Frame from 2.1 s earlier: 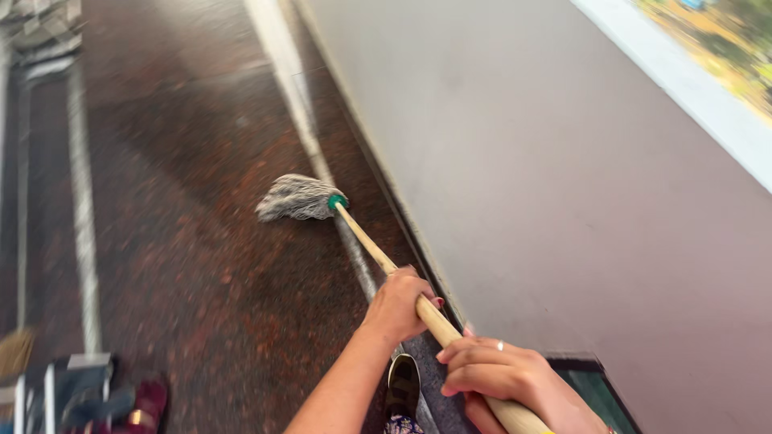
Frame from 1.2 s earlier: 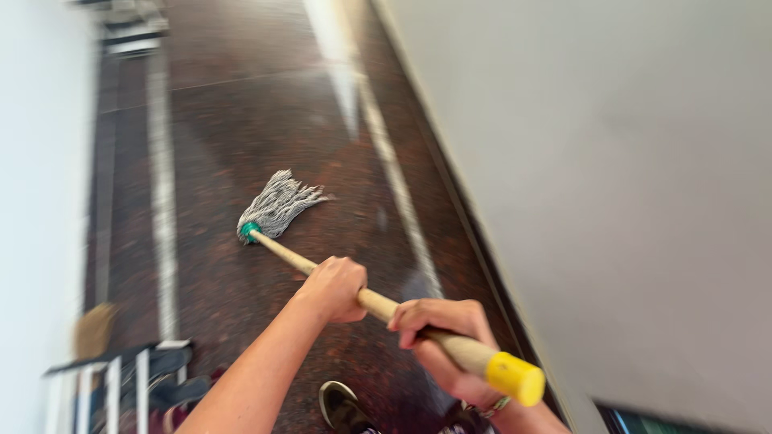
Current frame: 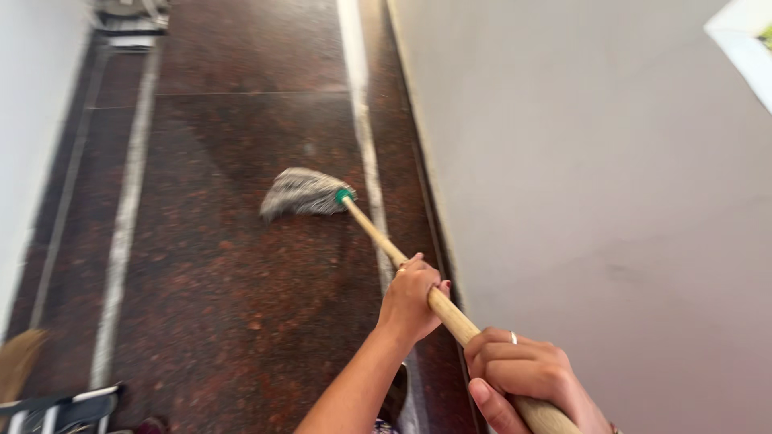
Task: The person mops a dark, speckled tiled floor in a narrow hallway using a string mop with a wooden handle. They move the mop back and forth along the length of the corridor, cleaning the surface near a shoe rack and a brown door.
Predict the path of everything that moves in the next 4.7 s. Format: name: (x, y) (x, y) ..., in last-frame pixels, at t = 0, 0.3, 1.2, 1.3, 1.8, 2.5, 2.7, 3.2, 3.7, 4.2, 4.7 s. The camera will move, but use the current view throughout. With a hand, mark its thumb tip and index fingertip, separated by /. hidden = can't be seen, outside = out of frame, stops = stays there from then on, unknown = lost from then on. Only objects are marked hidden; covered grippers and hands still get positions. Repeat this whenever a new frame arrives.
string mop with wooden handle: (396, 256) (472, 279) (116, 253) (76, 261) (147, 226) (361, 251) (363, 254) (177, 221) (138, 214) (286, 237) (298, 211)
left hand: (449, 283)/(439, 293) (492, 335)/(489, 328) (200, 290)/(187, 276) (171, 281)/(154, 284) (236, 248)/(229, 229) (410, 300)/(397, 297) (398, 307)/(394, 300) (252, 264)/(239, 264) (222, 244)/(224, 219) (355, 284)/(362, 264) (350, 259)/(343, 260)
right hand: (463, 378)/(504, 396) (545, 413)/(559, 427) (156, 271)/(163, 281) (104, 277)/(114, 281) (202, 256)/(231, 257) (442, 335)/(437, 357) (456, 332)/(449, 360) (237, 251)/(245, 239) (186, 238)/(194, 245) (339, 318)/(347, 334) (365, 282)/(356, 305)

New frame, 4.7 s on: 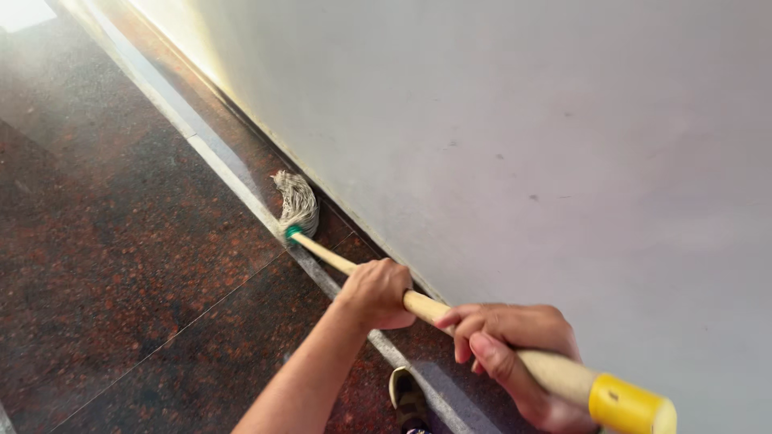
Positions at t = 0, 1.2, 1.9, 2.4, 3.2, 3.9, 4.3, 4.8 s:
string mop with wooden handle: (352, 270) (243, 244) (355, 239) (288, 243) (211, 261) (309, 236) (271, 254) (149, 288)
left hand: (405, 300)/(398, 303) (313, 262)/(315, 248) (393, 293)/(386, 293) (334, 295)/(329, 289) (278, 267)/(287, 255) (353, 279)/(345, 277) (328, 297)/(324, 287) (223, 302)/(217, 302)
right hand: (482, 339)/(475, 366) (309, 309)/(326, 298) (421, 326)/(441, 345) (342, 315)/(358, 325) (252, 319)/(274, 309) (352, 301)/(365, 311) (321, 311)/(333, 324) (175, 356)/(189, 354)

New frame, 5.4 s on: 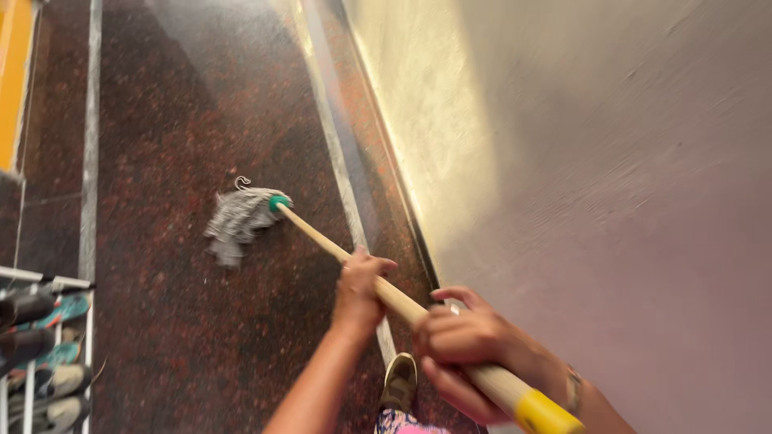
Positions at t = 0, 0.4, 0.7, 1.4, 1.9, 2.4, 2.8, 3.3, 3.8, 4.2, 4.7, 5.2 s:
string mop with wooden handle: (346, 258) (464, 258) (437, 275) (150, 299) (253, 236) (395, 219) (353, 243) (118, 290) (122, 257) (313, 213) (329, 198) (195, 254)
left hand: (389, 282)/(393, 263) (510, 306)/(488, 304) (474, 317)/(472, 309) (221, 307)/(216, 295) (312, 255)/(316, 241) (436, 270)/(419, 264) (400, 297)/(395, 276) (199, 310)/(189, 312) (205, 259)/(199, 272) (362, 251)/(350, 255) (361, 257)/(355, 247) (253, 292)/(246, 286)
right hand: (431, 369)/(448, 380) (564, 385)/(566, 396) (605, 366)/(597, 395) (196, 407)/(202, 389) (304, 336)/(313, 315) (437, 326)/(457, 332) (432, 320)/(445, 331) (148, 368)/(158, 362) (167, 306)/(176, 302) (354, 300)/(370, 310) (349, 283)/(359, 292) (227, 327)/(240, 331)

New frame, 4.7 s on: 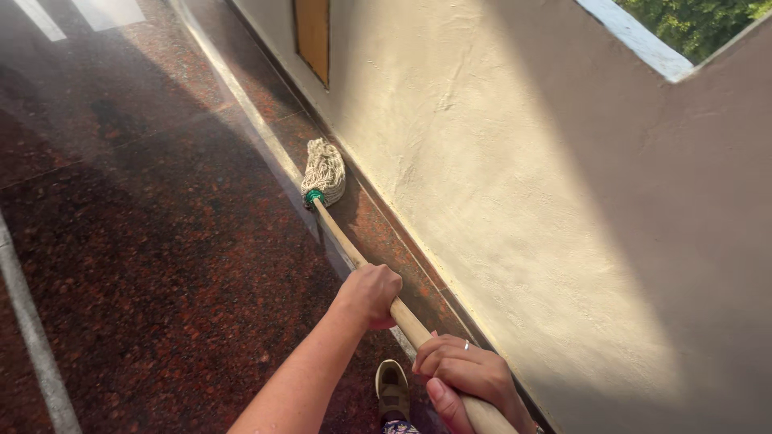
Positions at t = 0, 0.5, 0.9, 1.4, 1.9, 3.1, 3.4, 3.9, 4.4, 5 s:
string mop with wooden handle: (359, 262) (203, 355) outside (237, 263) (343, 181) outside outside (447, 385) (470, 370) outside
left hand: (392, 316)/(384, 305) (272, 378)/(262, 372) (129, 410)/(128, 416) (304, 279)/(310, 272) (396, 231)/(370, 227) outside outside/(271, 433) (508, 390)/(496, 387) (517, 411)/(506, 394) (298, 425)/(271, 431)
right hand: (430, 386)/(436, 390) outside outside (324, 325)/(339, 328) (393, 241)/(391, 250) outside outside outside outside outside

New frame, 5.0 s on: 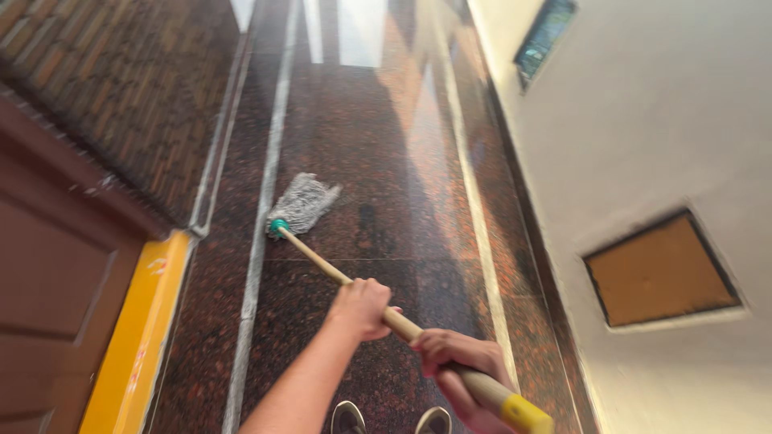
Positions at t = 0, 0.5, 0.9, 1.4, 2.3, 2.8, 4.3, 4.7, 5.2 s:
string mop with wooden handle: (344, 280) (266, 256) (392, 208) (567, 258) (281, 166) (295, 159) (373, 164) (284, 122) (361, 86)
left hand: (402, 313)/(377, 308) (312, 262)/(311, 252) (415, 241)/(422, 230) (591, 319)/(561, 308) (319, 206)/(298, 212) (319, 189)/(305, 200) (373, 211)/(367, 206) (294, 165)/(282, 168) (365, 122)/(365, 126)
right hand: (442, 376)/(435, 374) (327, 295)/(352, 295) (470, 254)/(496, 266) (681, 360)/(665, 383) (323, 201)/(321, 205) (332, 198)/(348, 193) (388, 210)/(395, 222) (313, 148)/(322, 156) (386, 109)/(398, 113)

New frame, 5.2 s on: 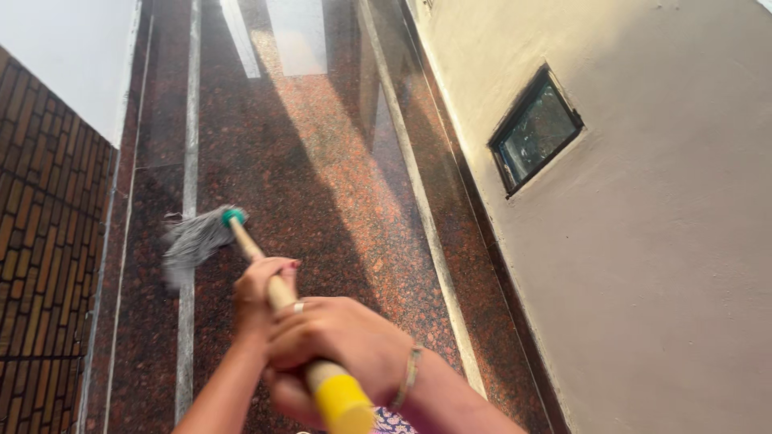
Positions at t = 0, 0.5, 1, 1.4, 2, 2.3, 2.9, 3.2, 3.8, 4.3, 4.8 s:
string mop with wooden handle: (257, 258) (500, 277) (428, 272) (243, 238) (210, 175) (339, 141) (452, 143) (383, 125) (184, 118) (249, 77) (412, 68)
left hand: (290, 262)/(293, 263) (523, 317)/(497, 311) (454, 311)/(437, 300) (291, 265)/(274, 274) (257, 197)/(256, 189) (365, 176)/(367, 172) (480, 200)/(456, 197) (400, 182)/(399, 177) (235, 160)/(223, 169) (289, 121)/(292, 116) (437, 125)/(432, 125)
right hand: (286, 388)/(311, 382) (578, 409)/(584, 426) (510, 381)/(515, 400) (281, 311)/(283, 310) (262, 203)/(285, 190) (383, 194)/(401, 187) (511, 182)/(507, 199) (430, 157)/(435, 173) (215, 142)/(228, 138) (301, 66)/(320, 62) (442, 75)/(445, 81)

